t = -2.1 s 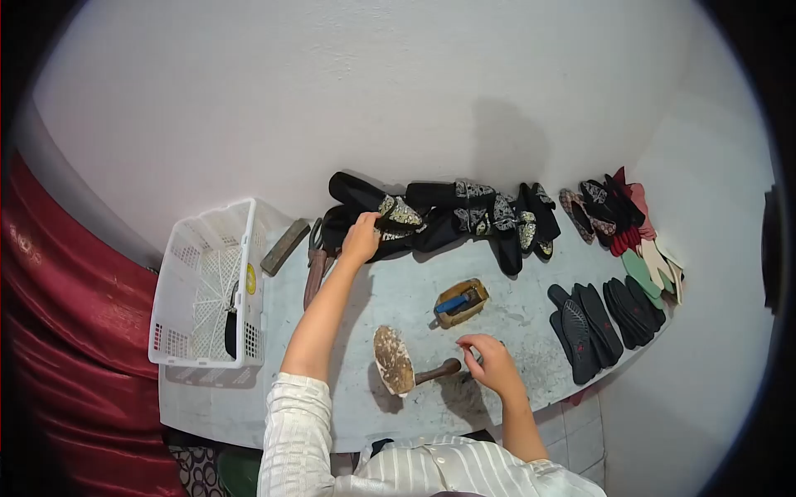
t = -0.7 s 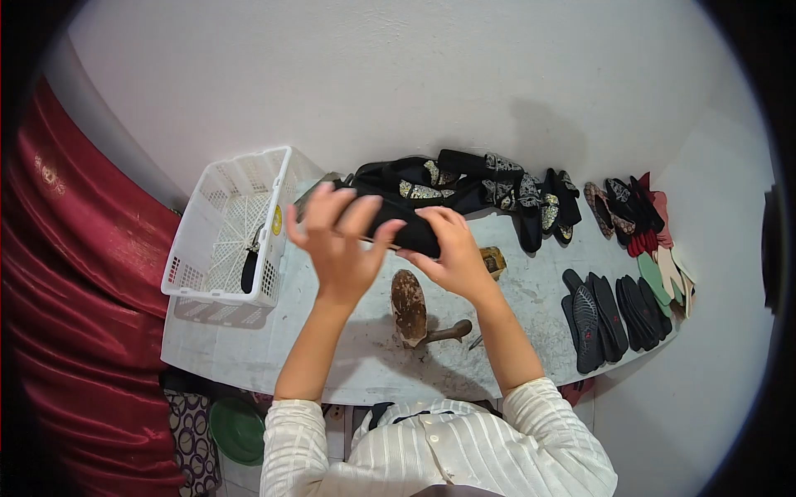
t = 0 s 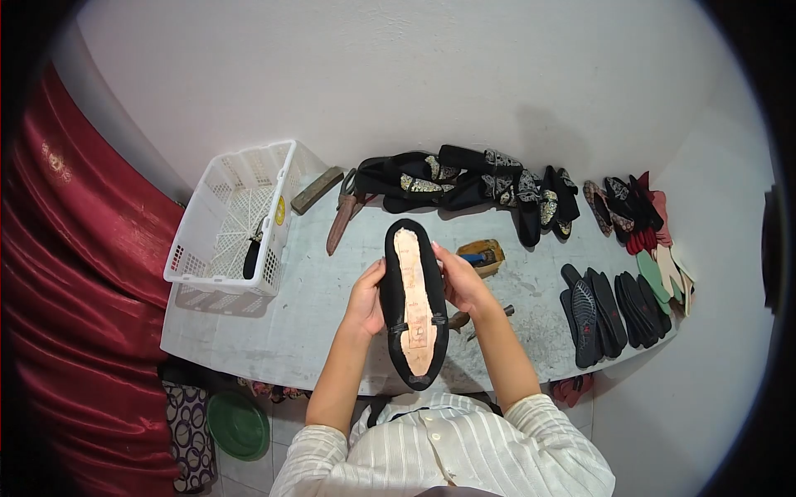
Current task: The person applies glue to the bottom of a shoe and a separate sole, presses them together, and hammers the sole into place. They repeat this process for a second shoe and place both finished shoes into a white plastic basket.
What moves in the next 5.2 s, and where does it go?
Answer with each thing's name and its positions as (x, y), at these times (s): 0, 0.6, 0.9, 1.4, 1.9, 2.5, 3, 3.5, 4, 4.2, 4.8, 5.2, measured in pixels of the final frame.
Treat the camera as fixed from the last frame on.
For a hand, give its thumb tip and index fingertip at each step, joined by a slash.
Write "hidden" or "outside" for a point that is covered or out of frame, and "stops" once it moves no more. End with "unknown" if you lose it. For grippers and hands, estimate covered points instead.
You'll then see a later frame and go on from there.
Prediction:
black loafer with unsoled tan bottom: (414, 302) (411, 294) (413, 309) (409, 322) (411, 329) (409, 318) stops
black rubber sole: (607, 312) (607, 312) (607, 312) (607, 312) (607, 312) (607, 312) (607, 312) (607, 312) (607, 312) (607, 312) (604, 306) (590, 306)
left hand: (383, 257)/(402, 256) (380, 263)/(393, 266) (380, 271)/(395, 276) (373, 302)/(384, 302) (390, 342)/(393, 325) (384, 313)/(383, 298) (398, 320)/(391, 297) (384, 363)/(378, 349) (548, 384)/(552, 376) (573, 371)/(574, 368) (591, 336)/(589, 334) (584, 327)/(582, 325)
right hand: (433, 244)/(418, 258) (414, 260)/(400, 265) (419, 271)/(407, 279) (420, 291)/(408, 297) (430, 330)/(416, 323) (427, 313)/(439, 284) (399, 318)/(407, 286) (469, 397)/(483, 378) (562, 409)/(574, 392) (593, 409)/(603, 394) (616, 336)/(625, 322) (602, 323)/(613, 307)

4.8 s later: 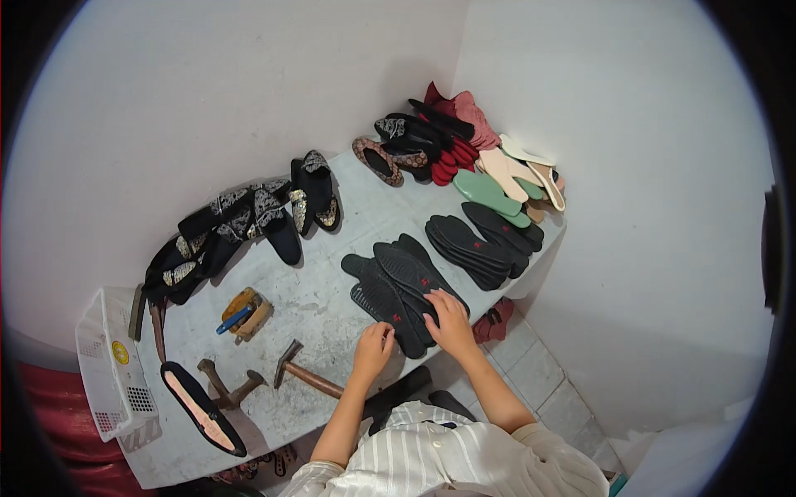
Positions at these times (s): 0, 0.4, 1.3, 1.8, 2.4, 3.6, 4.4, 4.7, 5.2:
black rubber sole: (412, 277) (410, 276) (377, 276) (369, 286) (316, 326) (265, 369) (243, 373) (246, 372) (251, 371)
hammer with wooden handle: (307, 375) (307, 375) (307, 375) (307, 375) (307, 375) (307, 375) (294, 343) (285, 345) (267, 349)
glue brush with blue handle: (236, 318) (236, 318) (236, 318) (236, 318) (236, 318) (236, 318) (236, 318) (236, 318) (219, 317)
left hand: (392, 333)/(389, 331) (378, 327)/(376, 325) (365, 350)/(364, 349) (361, 362)/(360, 362) (313, 389)/(311, 384) (227, 393)/(253, 373) (207, 398)/(227, 371) stops
right hand: (427, 318)/(429, 297) (417, 299)/(424, 273) (378, 286)/(368, 282) (371, 307)/(360, 291) (315, 357)/(309, 345) (277, 380)/(273, 361) (305, 350)/(311, 337) (248, 335)/(241, 314) (219, 324)/(213, 317)

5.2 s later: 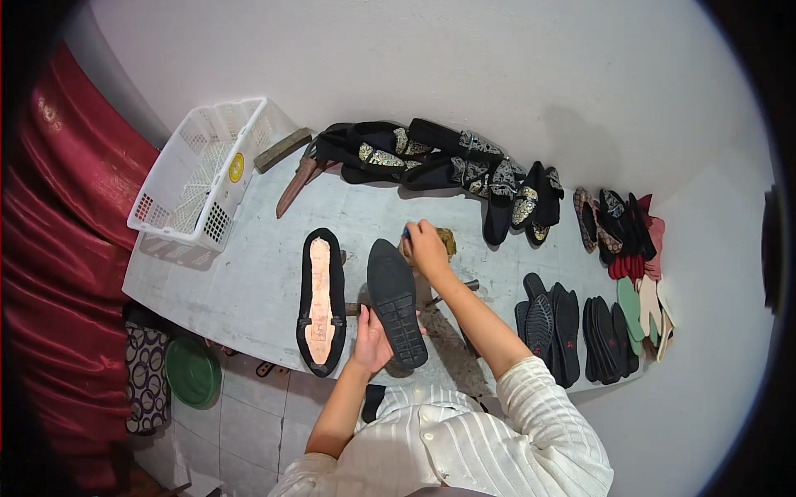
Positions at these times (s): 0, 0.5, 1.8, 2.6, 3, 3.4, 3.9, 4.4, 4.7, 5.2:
black rubber sole: (396, 302) (404, 304) (406, 303) (427, 303) (437, 309) (428, 309) (418, 300) stops
glue brush with blue handle: (408, 232) (457, 226) (410, 292) (434, 316) (454, 323) (448, 339) (440, 335) (455, 313) (439, 326) (477, 295)
left hand: (359, 303)/(399, 294) (365, 302)/(414, 294) (375, 306)/(413, 297) (384, 309)/(425, 293) (393, 317)/(435, 292) (384, 317)/(427, 293) (367, 299)/(417, 279) (355, 292)/(410, 276) (357, 289)/(414, 276) (359, 291)/(415, 279)
right hand: (405, 239)/(406, 228) (458, 232)/(455, 224) (432, 338)/(421, 327) (457, 359)/(452, 355) (477, 369)/(476, 363) (470, 383)/(462, 376) (463, 375)/(458, 368) (466, 364)/(461, 353) (458, 373)/(455, 363) (480, 346)/(477, 331)

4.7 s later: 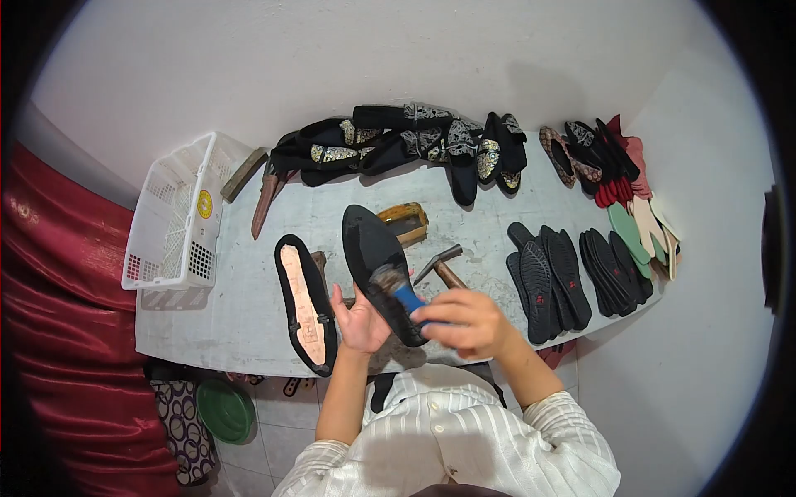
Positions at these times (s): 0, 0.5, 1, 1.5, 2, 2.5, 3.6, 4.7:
black rubber sole: (382, 273) (385, 275) (390, 285) (390, 283) (392, 288) stops
glue brush with blue handle: (407, 297) (439, 256) (404, 304) (404, 303) (416, 246) (389, 286) (413, 245) (422, 260)
left hand: (328, 283)/(380, 255) (332, 284)/(383, 258) (341, 290)/(389, 270) (350, 288)/(393, 276) (358, 288)/(405, 283) (347, 291)/(387, 276) (358, 291)/(406, 286) (361, 291)/(409, 287)
right hand: (440, 339)/(429, 330) (457, 307)/(444, 292) (435, 335)/(423, 328) (434, 343)/(422, 329) (433, 295)/(426, 284) (424, 317)/(409, 308) (446, 275)/(428, 260) (449, 278)/(437, 262)

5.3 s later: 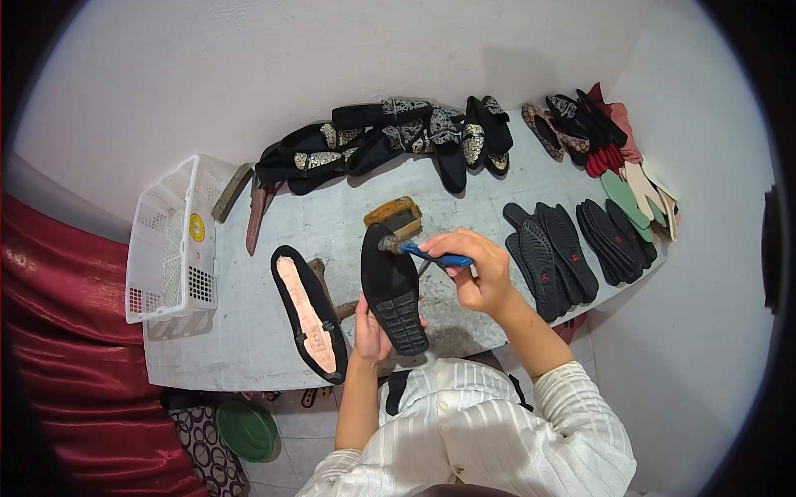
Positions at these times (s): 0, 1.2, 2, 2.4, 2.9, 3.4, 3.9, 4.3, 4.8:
black rubber sole: (392, 288) (374, 283) (374, 285) (374, 283) (364, 275) (361, 268) (354, 266) (363, 268) (361, 270)
glue brush with blue handle: (422, 252) (402, 295) (407, 269) (415, 276) (414, 303) (410, 308) (394, 306) stops
left hand: (358, 293)/(406, 284) (338, 292)/(377, 273) (342, 293)/(387, 278) (339, 291)/(382, 273) (333, 282)/(367, 256) (328, 274)/(366, 247) (324, 272)/(356, 241) (334, 272)/(369, 243) (330, 274)/(362, 243)
right hand: (450, 259)/(435, 249) (441, 319)/(415, 308) (442, 304)/(426, 289) (448, 306)/(434, 295) (447, 336)/(431, 320) (444, 345)/(427, 330) (434, 342)/(416, 335) (439, 338)/(420, 332) (443, 340)/(423, 336)

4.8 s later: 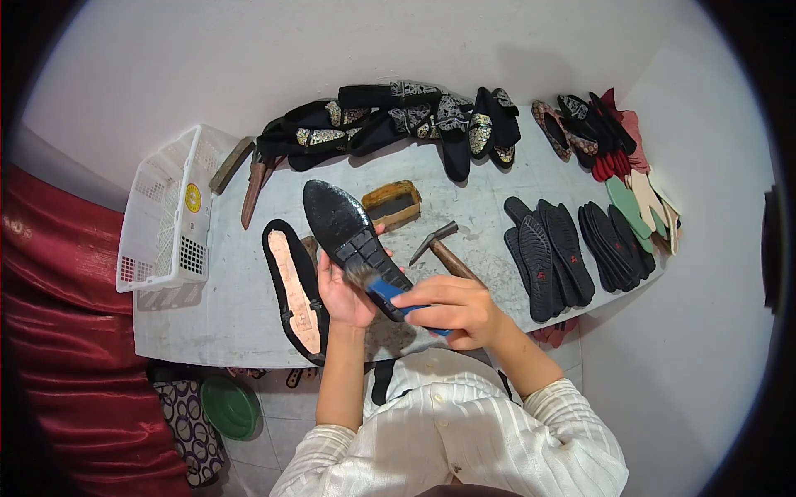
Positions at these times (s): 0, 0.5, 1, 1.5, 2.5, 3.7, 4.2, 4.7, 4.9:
black rubber sole: (353, 248) (350, 246) (341, 246) (333, 243) (333, 251) (373, 252) (363, 251) (354, 249) (350, 250)
glue brush with blue handle: (389, 292) (395, 303) (397, 302) (412, 303) (433, 313) (399, 271) (418, 300) (414, 323) (419, 329)
left hand: (321, 250)/(357, 221) (317, 251)/(351, 219) (306, 254)/(336, 218) (297, 258)/(332, 218) (293, 260)/(321, 220) (337, 257)/(380, 228) (325, 254)/(372, 227) (316, 251)/(363, 222) (311, 252)/(357, 222)
right hand: (433, 328)/(412, 322) (437, 337)/(417, 330) (435, 340)/(420, 332) (446, 335)/(432, 319) (470, 335)/(451, 321) (429, 325)/(420, 309) (451, 339)/(440, 327) (446, 354)/(430, 350) (451, 353)/(433, 349)

